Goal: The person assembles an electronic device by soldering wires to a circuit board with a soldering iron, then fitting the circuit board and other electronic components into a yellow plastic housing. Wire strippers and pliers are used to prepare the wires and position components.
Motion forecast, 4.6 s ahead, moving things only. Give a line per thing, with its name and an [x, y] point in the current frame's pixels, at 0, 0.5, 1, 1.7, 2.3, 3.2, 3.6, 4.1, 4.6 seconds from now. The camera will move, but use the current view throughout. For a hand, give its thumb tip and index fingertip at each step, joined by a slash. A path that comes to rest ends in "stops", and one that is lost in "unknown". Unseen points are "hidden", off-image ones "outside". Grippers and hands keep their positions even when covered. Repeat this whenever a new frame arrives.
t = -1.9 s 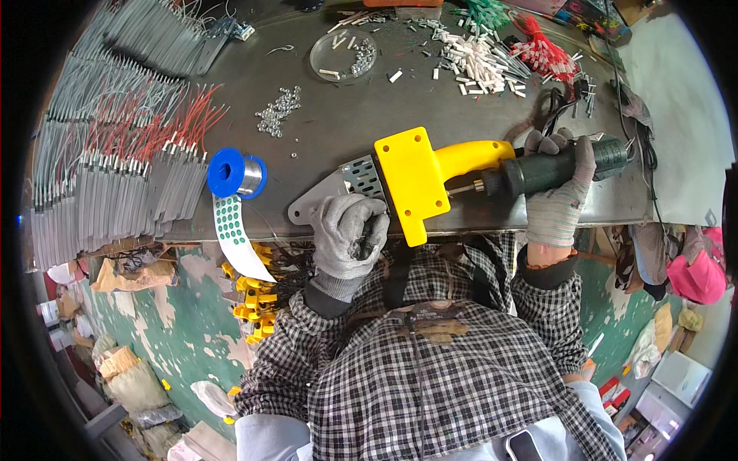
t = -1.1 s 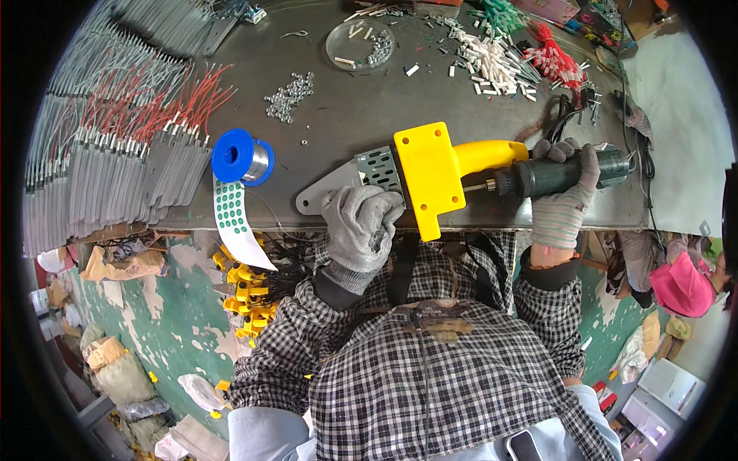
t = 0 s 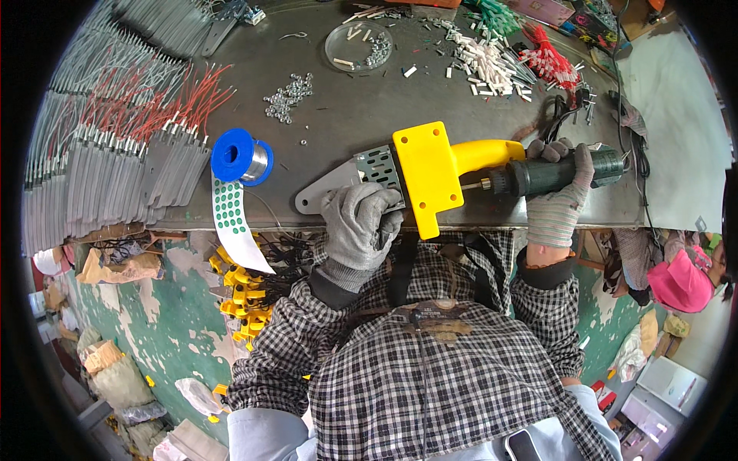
yellow pipe welder with metal plate: [427, 175] [425, 176] [412, 179] [422, 174] [419, 151] [420, 133] [422, 134] [414, 134] [433, 145]
dark green electric screwdriver: [556, 173] [553, 175] [575, 157] [612, 148] [625, 145] stops
black power cord with plug: [560, 114] [560, 114] [560, 114] [557, 126] outside outside outside outside [509, 15]
round black dial knob: hidden hidden outside outside outside outside outside outside [474, 166]
left hand: [395, 215]/[392, 198] [388, 215]/[397, 198] [388, 225]/[383, 202] [387, 211]/[389, 117] [399, 201]/[396, 175] [413, 149]/[407, 100] [409, 146]/[405, 100] [402, 148]/[399, 108] [450, 191]/[430, 113]
right hand: [584, 149]/[568, 150] [580, 149]/[568, 152] [597, 130]/[579, 127] [581, 103]/[597, 98] outside outside outside outside [491, 180]/[479, 159]

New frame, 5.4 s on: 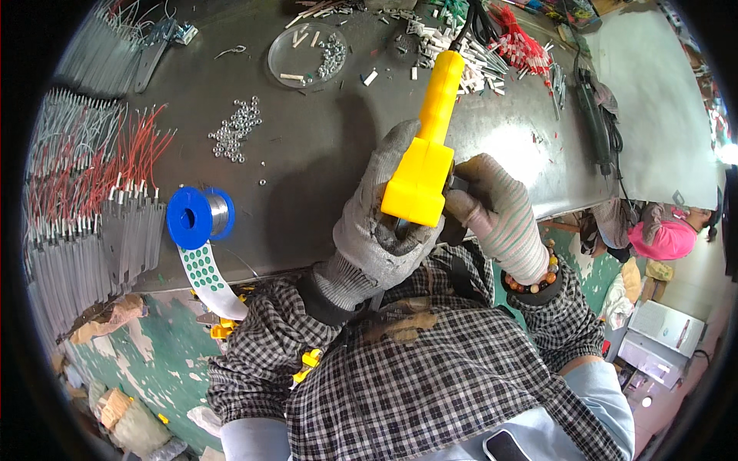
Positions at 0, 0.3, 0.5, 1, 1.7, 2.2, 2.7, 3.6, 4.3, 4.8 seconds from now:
yellow pipe welder with metal plate: [419, 181] [420, 175] [411, 172] [418, 174] [374, 147] [362, 154] [351, 137] [360, 158] [367, 155] [367, 155]
black power cord with plug: [475, 21] [482, 26] [478, 25] [478, 28] [461, 34] [455, 22] [448, 9] stops
round black dial knob: [451, 182] [455, 177] [471, 185] [456, 180] [414, 156] [391, 146] [365, 135] [362, 139] [372, 143] [372, 143]
sheet of green dot stickers: [208, 278] [208, 278] [208, 278] [208, 278] [208, 278] [208, 278] [208, 278] [208, 278] [207, 258] [207, 277]
left hand: [439, 213]/[419, 126] [438, 220]/[420, 130] [432, 220]/[404, 130] [438, 213]/[418, 131] [402, 189]/[361, 117] [326, 151]/[342, 136] [330, 142]/[349, 135] [184, 289]/[166, 282] [234, 288]/[224, 278] [308, 221]/[287, 195]
right hand: [451, 196]/[452, 175] [456, 198]/[452, 177] [485, 202]/[469, 175] [458, 201]/[461, 164] [409, 174]/[428, 146] [392, 135]/[356, 139] [380, 131]/[357, 119] [341, 137]/[352, 116] [232, 276]/[224, 265] [398, 114]/[391, 105]

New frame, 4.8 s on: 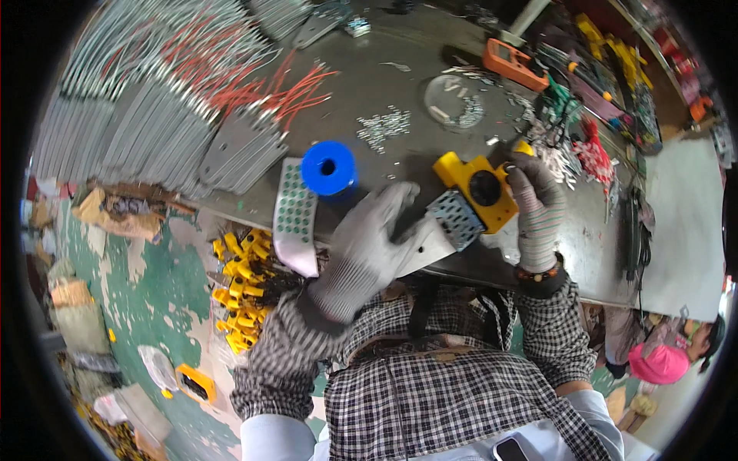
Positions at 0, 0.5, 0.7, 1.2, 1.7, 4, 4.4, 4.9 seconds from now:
yellow pipe welder with metal plate: [476, 196] [493, 182] [490, 183] [503, 184] [499, 186] hidden hidden hidden
black power cord with plug: [565, 115] [590, 118] [581, 115] [588, 117] [551, 97] hidden hidden hidden
metal heating plate with perforated bracket: [322, 23] [322, 23] [322, 23] [322, 23] hidden hidden [288, 31] [489, 229]
left hand: [419, 222]/[410, 196] [485, 212]/[478, 170] [494, 216]/[485, 168] [484, 217]/[482, 165] [491, 220]/[499, 182] [417, 75]/[414, 62] [293, 39]/[286, 20] [476, 266]/[497, 208]
right hand: [512, 174]/[509, 166] [531, 207]/[538, 196] [519, 203]/[527, 188] [540, 208]/[536, 186] [559, 58]/[554, 47] [415, 273]/[410, 240] [599, 179]/[603, 167] [569, 137]/[566, 128]

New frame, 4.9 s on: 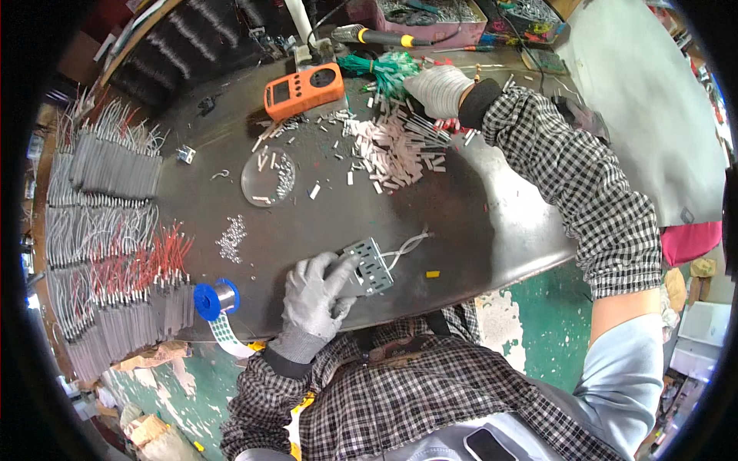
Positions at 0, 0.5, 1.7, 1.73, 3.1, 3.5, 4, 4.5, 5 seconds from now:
yellow housing half with dial hole: hidden hidden hidden hidden [505, 31] [429, 248] [418, 288] [414, 275] [373, 235]
yellow housing half: hidden hidden hidden hidden [495, 31] [446, 267] [440, 287] [487, 43] [473, 63]
left hand: [358, 312]/[348, 254] [416, 280]/[436, 264] [398, 294]/[376, 233] [396, 291]/[374, 233] [404, 294]/[368, 221] [444, 308]/[430, 241] [427, 335]/[418, 266] [413, 341]/[430, 266] [352, 269]/[322, 197]
right hand: [431, 103]/[424, 94] [468, 68]/[471, 53] [413, 272]/[406, 253] [412, 274]/[408, 261] [563, 67]/[556, 71] [485, 258]/[505, 200] [439, 338]/[453, 242] [511, 27]/[491, 36] [521, 154]/[534, 152]

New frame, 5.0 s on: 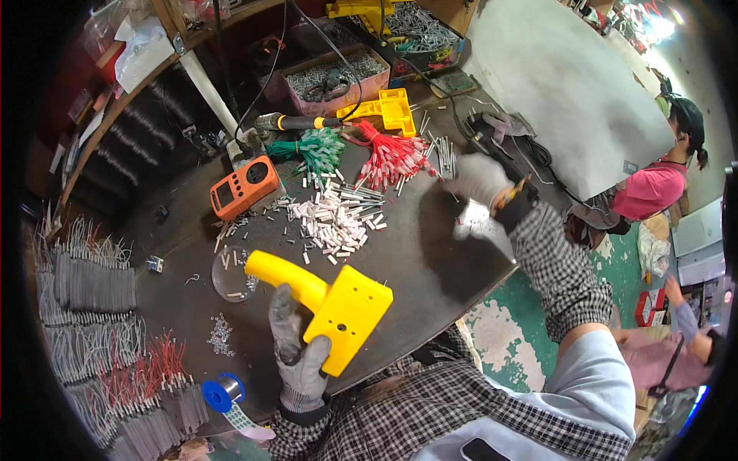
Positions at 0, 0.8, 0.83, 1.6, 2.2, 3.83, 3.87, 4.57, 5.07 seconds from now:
dark green electric screwdriver: [489, 146] [489, 146] [489, 146] [489, 146] [489, 146] [489, 146] [489, 146] [497, 152] [490, 220]
metal heating plate with perforated bracket: [333, 347] [333, 347] [333, 347] [333, 347] [333, 347] [340, 338] [339, 338] [306, 351] [303, 352]
yellow housing half with dial hole: [337, 305] [334, 309] [334, 307] [332, 259] [327, 264] [370, 307] stops
long steel screw: hidden [448, 198] [448, 198] [358, 201] [355, 237] hidden hidden hidden hidden
left hand: [327, 340]/[284, 284] [321, 336]/[294, 301] [321, 336]/[296, 301] [334, 297]/[310, 277] [337, 302]/[310, 281] [376, 344]/[331, 300] [376, 346]/[331, 301] [382, 338]/[352, 291] [380, 340]/[349, 290]
right hand: [454, 180]/[466, 173] [455, 189]/[448, 184] [455, 190]/[448, 185] [367, 215]/[362, 211] [359, 251]/[355, 237] [408, 302]/[383, 282] [408, 304]/[383, 283] [510, 171]/[520, 150] [517, 183]/[493, 175]

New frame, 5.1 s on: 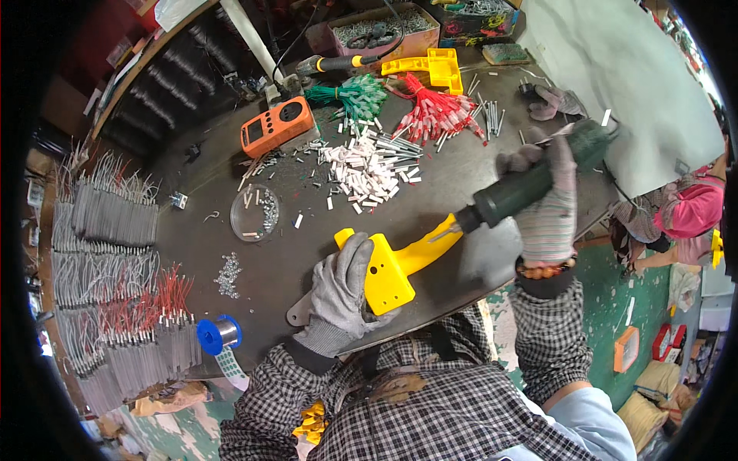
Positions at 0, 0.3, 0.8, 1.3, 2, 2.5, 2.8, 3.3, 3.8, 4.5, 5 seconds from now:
dark green electric screwdriver: [530, 184] [478, 192] [477, 196] [479, 192] [474, 193] [473, 196] [474, 196] [474, 195] [474, 193] [497, 185] [497, 227]
metal heating plate with perforated bracket: [309, 308] [309, 309] [337, 302] [337, 302] [346, 297] [348, 299] [349, 299] [346, 299] [347, 300] [330, 301] [329, 295]
left hand: [394, 308]/[367, 243] [396, 306]/[369, 244] [309, 289]/[284, 250] [244, 291]/[244, 293] [339, 282]/[336, 274] [336, 280]/[334, 271] [336, 278]/[335, 269] [385, 309]/[333, 268] [385, 311]/[336, 266] [287, 292]/[284, 277] [288, 291]/[285, 287]
right hand: [563, 144]/[537, 136] [498, 154]/[480, 154] [498, 156]/[477, 156] [499, 155]/[480, 154] [492, 155]/[477, 155] [494, 158]/[482, 164] [495, 158]/[482, 165] [495, 155]/[481, 164] [491, 155]/[481, 160] [518, 149]/[498, 147] [525, 194]/[503, 186]

